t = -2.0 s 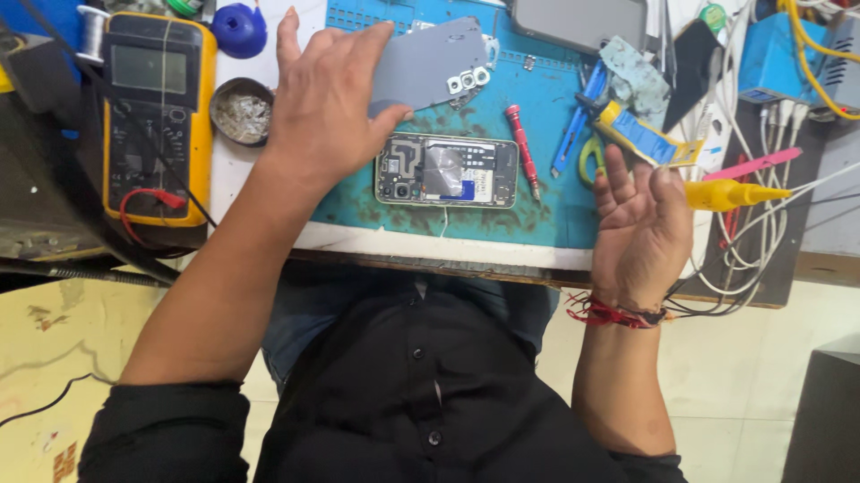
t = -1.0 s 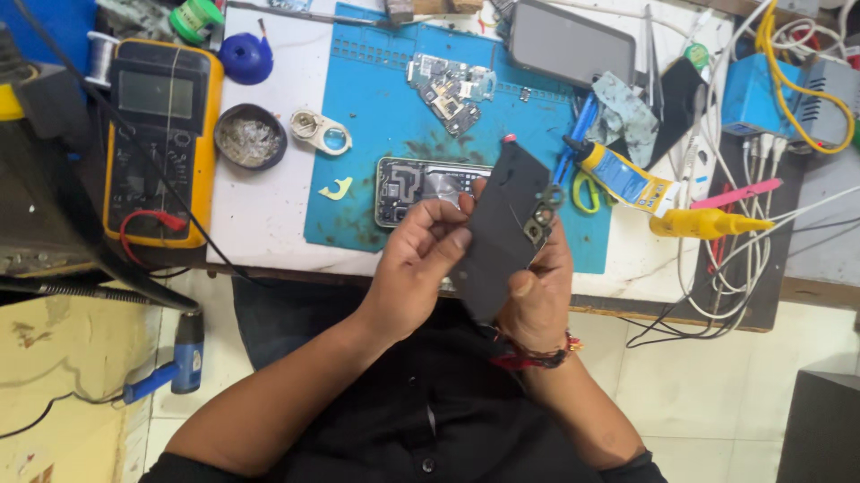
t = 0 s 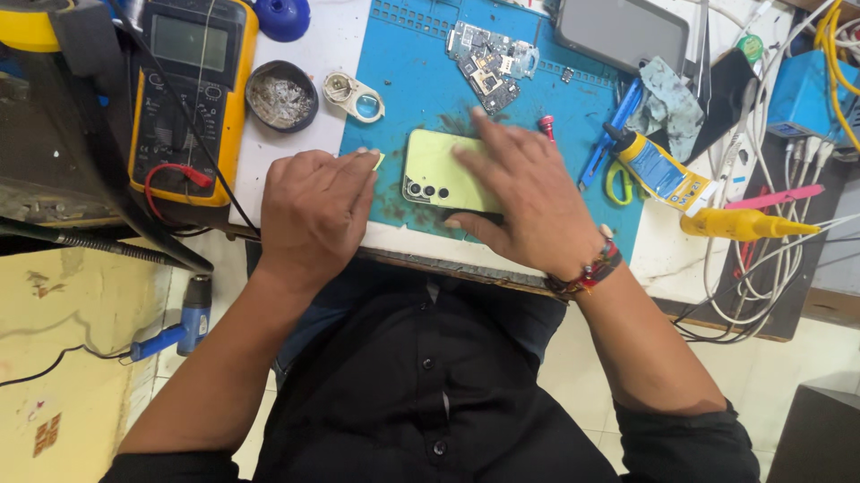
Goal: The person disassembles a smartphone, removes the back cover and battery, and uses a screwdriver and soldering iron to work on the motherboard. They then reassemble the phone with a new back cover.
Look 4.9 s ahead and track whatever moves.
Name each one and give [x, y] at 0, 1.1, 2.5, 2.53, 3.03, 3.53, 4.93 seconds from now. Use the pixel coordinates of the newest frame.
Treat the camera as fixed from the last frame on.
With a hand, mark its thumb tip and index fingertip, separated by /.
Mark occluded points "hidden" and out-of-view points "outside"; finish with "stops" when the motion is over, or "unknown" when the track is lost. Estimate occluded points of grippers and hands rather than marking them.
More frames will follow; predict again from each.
phone back cover, light green with gray inside: [468, 173] [502, 190] hidden hidden hidden hidden hidden
opened smartphone body: [465, 178] [498, 196] hidden hidden hidden hidden hidden
small light green cover fragment: [375, 161] [468, 156] hidden hidden hidden hidden hidden
dark phone motherboard: [484, 71] [484, 71] [484, 71] [484, 71] [484, 71] [509, 102] [457, 166]
left hand: [372, 179]/[376, 153] [459, 172]/[472, 139] [380, 210]/[377, 182] [386, 210]/[385, 185] [438, 192]/[436, 153] [511, 119]/[505, 41] [457, 209]/[441, 155]
right hand: [455, 223]/[458, 152] [490, 228]/[509, 162] unknown

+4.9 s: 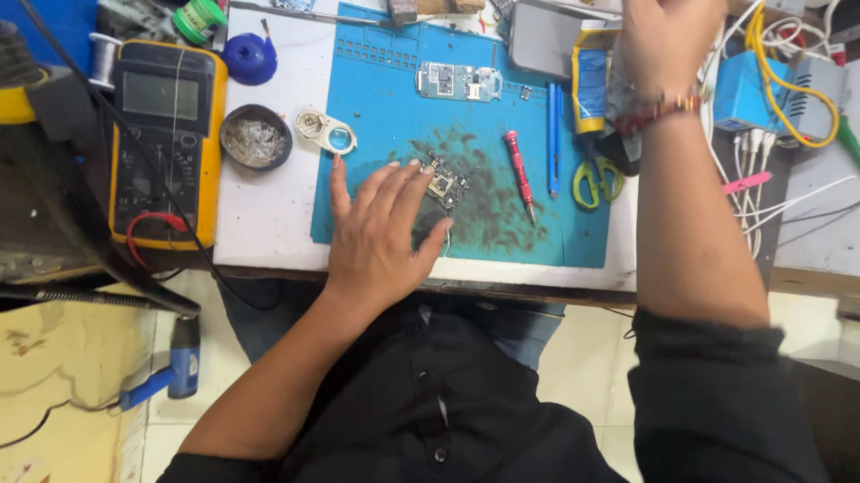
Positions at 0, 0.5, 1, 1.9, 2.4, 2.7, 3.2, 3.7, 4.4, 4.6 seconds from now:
red precision screwdriver: [519, 173] [519, 173] [519, 173] [621, 167] [589, 240] [529, 234] [515, 227] stops
left hand: [446, 223]/[426, 174] [451, 226]/[432, 174] [452, 228]/[436, 176] [463, 223]/[448, 168] [446, 268]/[431, 278] [446, 230]/[438, 206] [452, 226]/[450, 199] stops

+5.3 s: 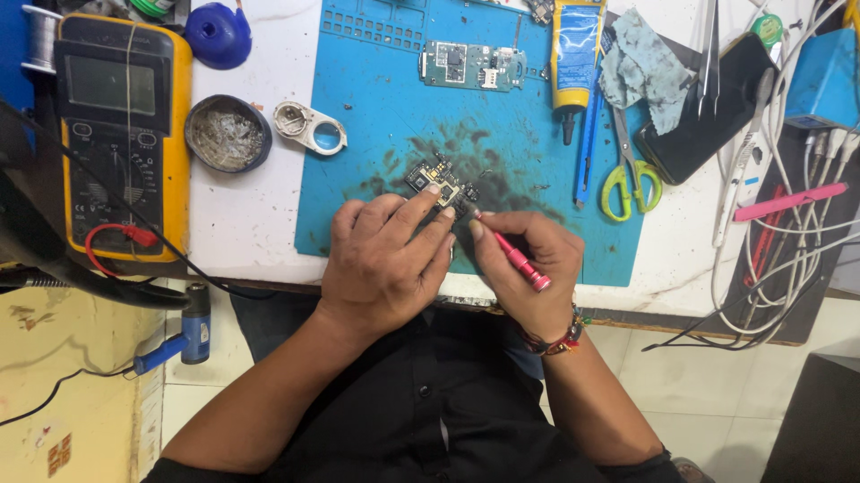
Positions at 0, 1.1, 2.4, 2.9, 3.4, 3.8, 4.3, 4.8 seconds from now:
left hand: [448, 241]/[447, 212] [448, 241]/[448, 212] [448, 241]/[448, 213] [448, 241]/[448, 213] [448, 243]/[448, 214] [440, 244]/[446, 215] [452, 224]/[433, 175] [444, 232]/[445, 204]
right hand: [477, 228]/[486, 220] [479, 229]/[487, 221] [479, 228]/[487, 222] [477, 228]/[487, 220] [477, 228]/[485, 219] [486, 229]/[492, 221] [503, 226]/[514, 219] [473, 217]/[485, 212]

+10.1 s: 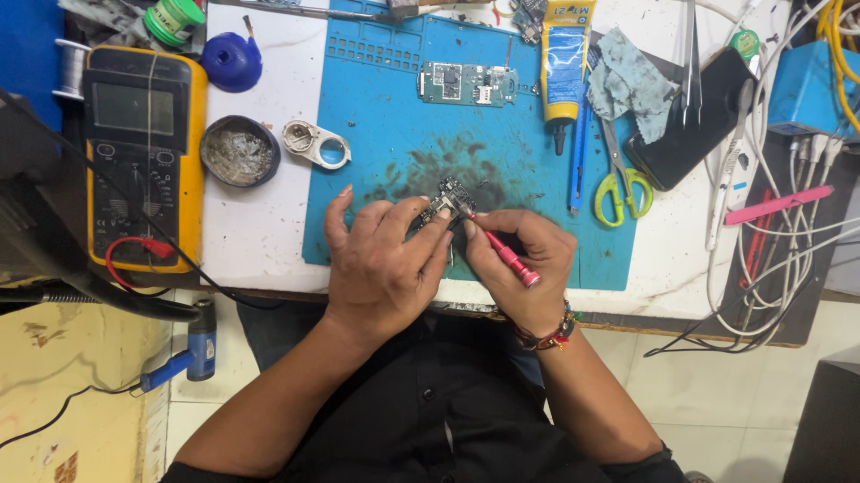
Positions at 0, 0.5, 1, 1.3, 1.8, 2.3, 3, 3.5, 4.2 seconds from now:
red precision screwdriver: [501, 248] [499, 251] [499, 250] [499, 248] [498, 249] [522, 263] [545, 248] [542, 258] [506, 250]
round dark tin of metal wool: [239, 152] [239, 152] [239, 152] [239, 152] [239, 152] [239, 152] [250, 150] [254, 162] [419, 214]
left hand: [445, 240]/[444, 214] [445, 240]/[444, 213] [446, 240]/[445, 213] [446, 240]/[445, 213] [446, 238]/[445, 211] [454, 261]/[453, 248] [309, 176]/[210, 112] [299, 170]/[206, 104] [451, 233]/[409, 166]
right hand: [471, 227]/[481, 219] [471, 227]/[482, 220] [471, 225]/[481, 218] [470, 227]/[480, 217] [471, 225]/[481, 216] [486, 255]/[488, 250] [526, 234]/[524, 234] [521, 244]/[518, 240] [478, 235]/[486, 219]

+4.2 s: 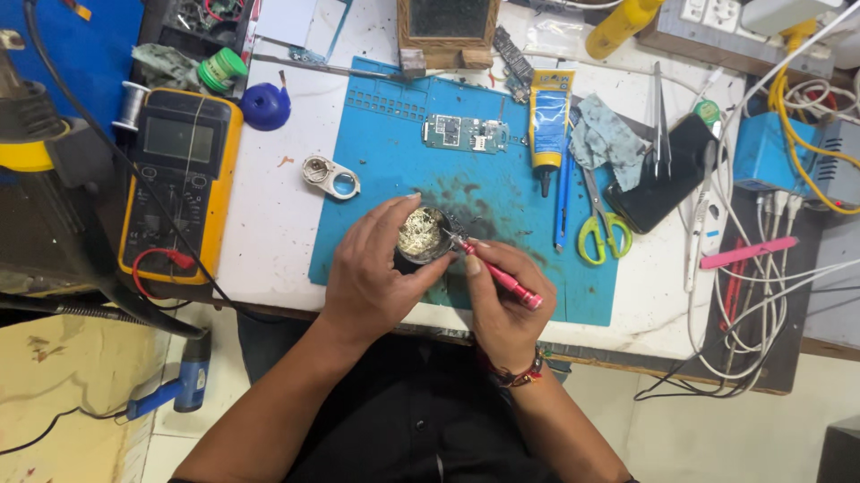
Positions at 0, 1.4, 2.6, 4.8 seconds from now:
red precision screwdriver: [499, 274] [483, 279] [492, 273] [399, 223]
round dark tin of metal wool: [422, 236] [432, 239] [432, 241] [365, 140]
left hand: [450, 259]/[415, 197] [445, 263]/[425, 202] [448, 264]/[426, 202] [424, 231]/[417, 215]
right hand: [473, 260]/[481, 246] [456, 262]/[463, 250] [467, 268]/[472, 250] unknown

